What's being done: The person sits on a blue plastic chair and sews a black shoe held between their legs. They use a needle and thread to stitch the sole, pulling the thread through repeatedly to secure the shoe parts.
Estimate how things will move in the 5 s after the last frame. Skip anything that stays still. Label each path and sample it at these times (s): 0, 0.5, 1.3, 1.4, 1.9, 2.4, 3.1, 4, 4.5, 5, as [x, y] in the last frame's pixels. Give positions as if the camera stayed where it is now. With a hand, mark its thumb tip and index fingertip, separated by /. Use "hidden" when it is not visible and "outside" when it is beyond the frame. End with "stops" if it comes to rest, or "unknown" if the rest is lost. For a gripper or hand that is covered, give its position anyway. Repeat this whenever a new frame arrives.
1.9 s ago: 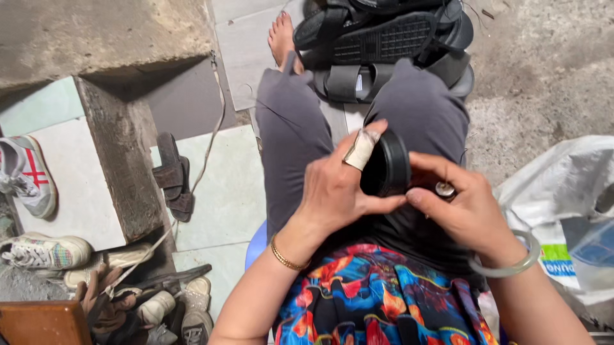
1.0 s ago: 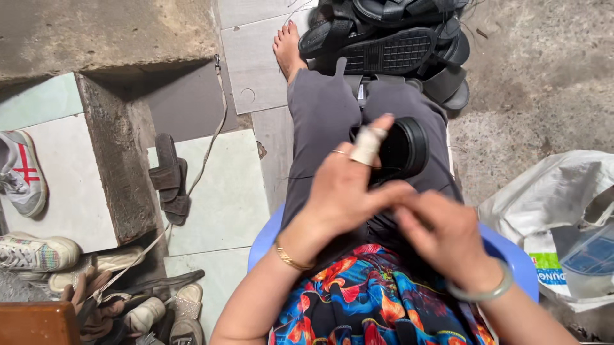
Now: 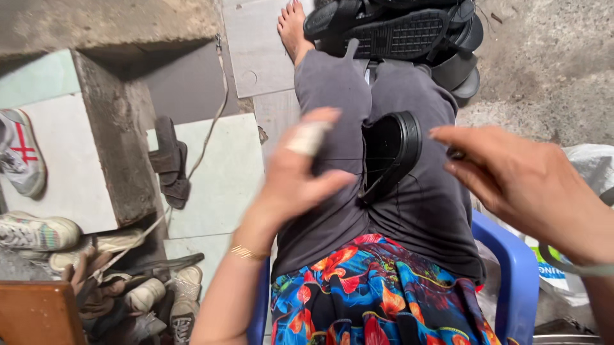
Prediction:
black shoe: [392, 151] [397, 136] [400, 134] [400, 134] [397, 141] [402, 130] [405, 129] [394, 125] stops
stitching awl needle: [454, 153] [420, 158] [426, 156] [426, 155] [424, 165] [426, 161] [451, 166] hidden hidden hidden
thin black thread: [369, 160] [413, 188] [413, 188] [413, 188] [413, 188] [313, 155] [398, 204] [375, 132] [332, 112] [413, 179]
left hand: [354, 180]/[336, 120] [412, 174]/[401, 104] [420, 173]/[412, 106] [419, 171]/[413, 107] [392, 184]/[385, 156] [392, 170]/[399, 141] [393, 171]/[423, 134] [345, 122]/[344, 97] [389, 163]/[411, 142] [375, 171]/[400, 171]
right hand: [451, 174]/[436, 138] [453, 191]/[430, 156] [443, 180]/[418, 138] [437, 176]/[417, 136] [429, 189]/[422, 140] [431, 181]/[422, 143] [501, 190]/[446, 160] [417, 172]/[422, 169] [434, 211]/[417, 176] [573, 118]/[558, 101]

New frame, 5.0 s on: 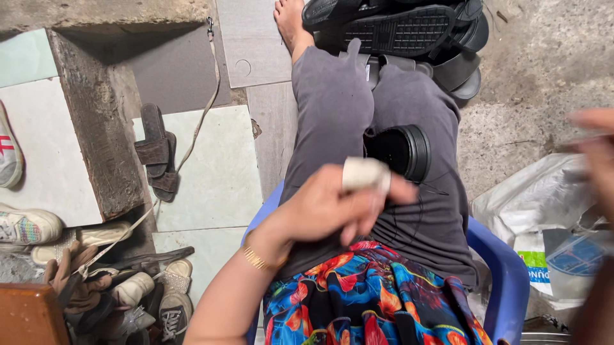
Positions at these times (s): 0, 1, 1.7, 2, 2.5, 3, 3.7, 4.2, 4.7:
stitching awl needle: hidden [549, 163] [423, 170] [424, 169] [426, 170] [434, 172] [426, 171] [418, 171] hidden
thin black thread: [420, 203] [296, 148] [296, 148] [296, 148] [296, 148] [296, 148] [296, 148] [395, 174] [416, 212]
left hand: [384, 200]/[410, 199] [415, 187]/[408, 187] [412, 188]/[400, 112] [409, 188]/[401, 118] [414, 188]/[406, 121] [421, 190]/[416, 127] [380, 185]/[367, 187] [392, 188]/[403, 138] [400, 203]/[429, 150]
right hand: [587, 144]/[573, 124] [497, 158]/[502, 156] [460, 206]/[434, 164] [472, 197]/[433, 167] [478, 197]/[435, 166] [454, 197]/[425, 157] [438, 196]/[425, 156] [450, 195]/[427, 163] [483, 203]/[442, 169]

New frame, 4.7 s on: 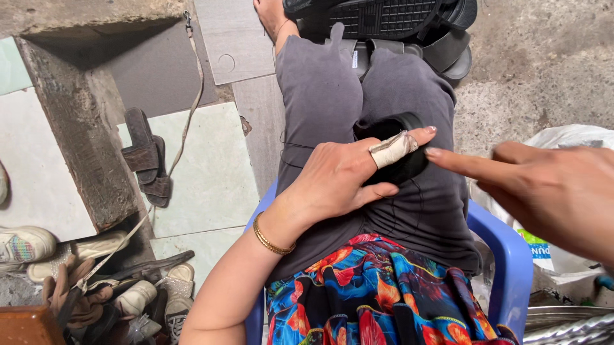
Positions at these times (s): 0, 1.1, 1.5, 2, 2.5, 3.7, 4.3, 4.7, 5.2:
stitching awl needle: hidden [422, 159] [412, 153] [410, 154] [406, 156] [502, 174] [466, 187] hidden hidden
thin black thread: [414, 201] [299, 139] [299, 139] [299, 139] [390, 163] [448, 167] [394, 157] [345, 127] [413, 187]
left hand: [398, 193]/[424, 136] [409, 181]/[404, 111] [406, 175]/[402, 108] [382, 222]/[387, 219] [387, 178]/[395, 126] [395, 157]/[425, 134] [371, 170]/[386, 138] [448, 222]/[465, 203] [352, 208]/[330, 210]
right hand: [482, 185]/[438, 154] [460, 192]/[432, 159] [443, 180]/[422, 159] [440, 183]/[404, 141] [450, 173]/[422, 152] [559, 217]/[520, 167] [434, 180]/[439, 182] [462, 207]/[405, 193] [571, 125]/[558, 102]

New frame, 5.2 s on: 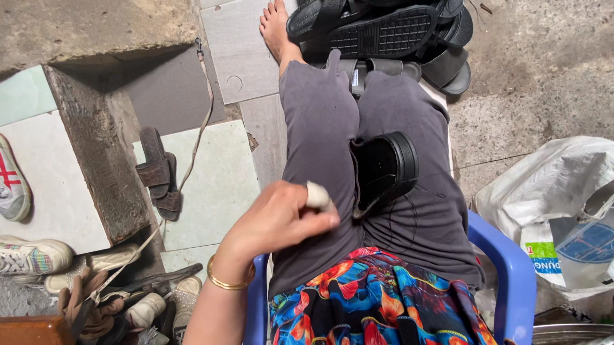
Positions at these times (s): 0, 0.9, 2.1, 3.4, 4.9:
black shoe: [386, 170] [386, 170] [383, 173] [384, 182] [388, 174]
stitching awl needle: hidden [457, 183] [441, 229] [407, 199] [415, 191]
thin black thread: [403, 201] [380, 159] hidden [288, 194] [288, 194]
left hand: [341, 223]/[322, 224] [354, 13]/[378, 30] [365, 199]/[364, 160] [398, 221]/[389, 152] [404, 206]/[399, 148]
right hand: [555, 141]/[541, 119] [433, 186]/[430, 200] [410, 226]/[411, 220] [452, 238]/[419, 202] [440, 219]/[406, 171]

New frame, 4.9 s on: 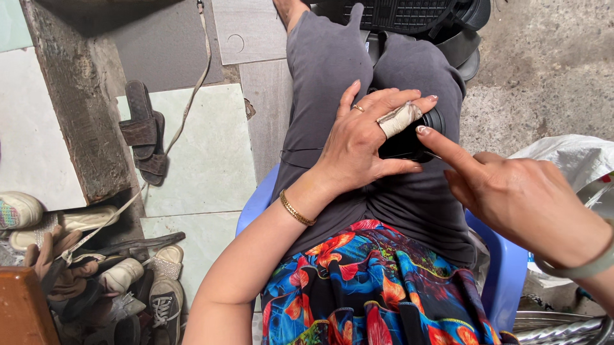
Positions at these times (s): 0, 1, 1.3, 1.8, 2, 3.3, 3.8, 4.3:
black shoe: [413, 136] [406, 129] [410, 130] [417, 129] [417, 124] stops
stitching awl needle: [436, 157] [425, 157] [429, 158] [483, 176] [510, 184] hidden [521, 171] outside
thin black thread: [301, 150] hidden hidden hidden [464, 170] [439, 165] [366, 87] [393, 144]
left hand: [422, 174]/[430, 107] [396, 158]/[386, 167] [394, 166]/[401, 160] [407, 186]/[436, 141] [420, 164]/[448, 139] [379, 182]/[358, 173] outside [331, 13]/[359, 8]
right hand: [458, 188]/[430, 135] [438, 180]/[435, 143] [444, 176]/[440, 146] [483, 210]/[451, 160] [574, 240]/[528, 198] unknown

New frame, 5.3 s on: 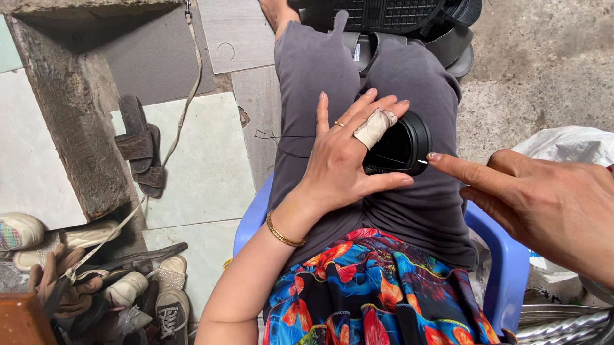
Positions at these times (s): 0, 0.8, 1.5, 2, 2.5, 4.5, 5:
black shoe: [400, 145] [406, 145] [399, 143] [403, 158] [402, 141] stops
stitching awl needle: [426, 163] [465, 169] [419, 157] [398, 161] [421, 165] hidden [498, 156]
thin black thread: [293, 138] [293, 138] [293, 138] [293, 138] [286, 152] [438, 156] [371, 106]
left hand: [413, 185]/[404, 112] [419, 182]/[412, 114] [412, 177]/[410, 114] [410, 187]/[412, 131] [386, 167]/[386, 150] [357, 233]/[335, 234] outside
right hand: [472, 198]/[442, 157] [495, 199]/[442, 158] [433, 174]/[411, 144] [431, 180]/[408, 153] [439, 186]/[427, 149] unknown

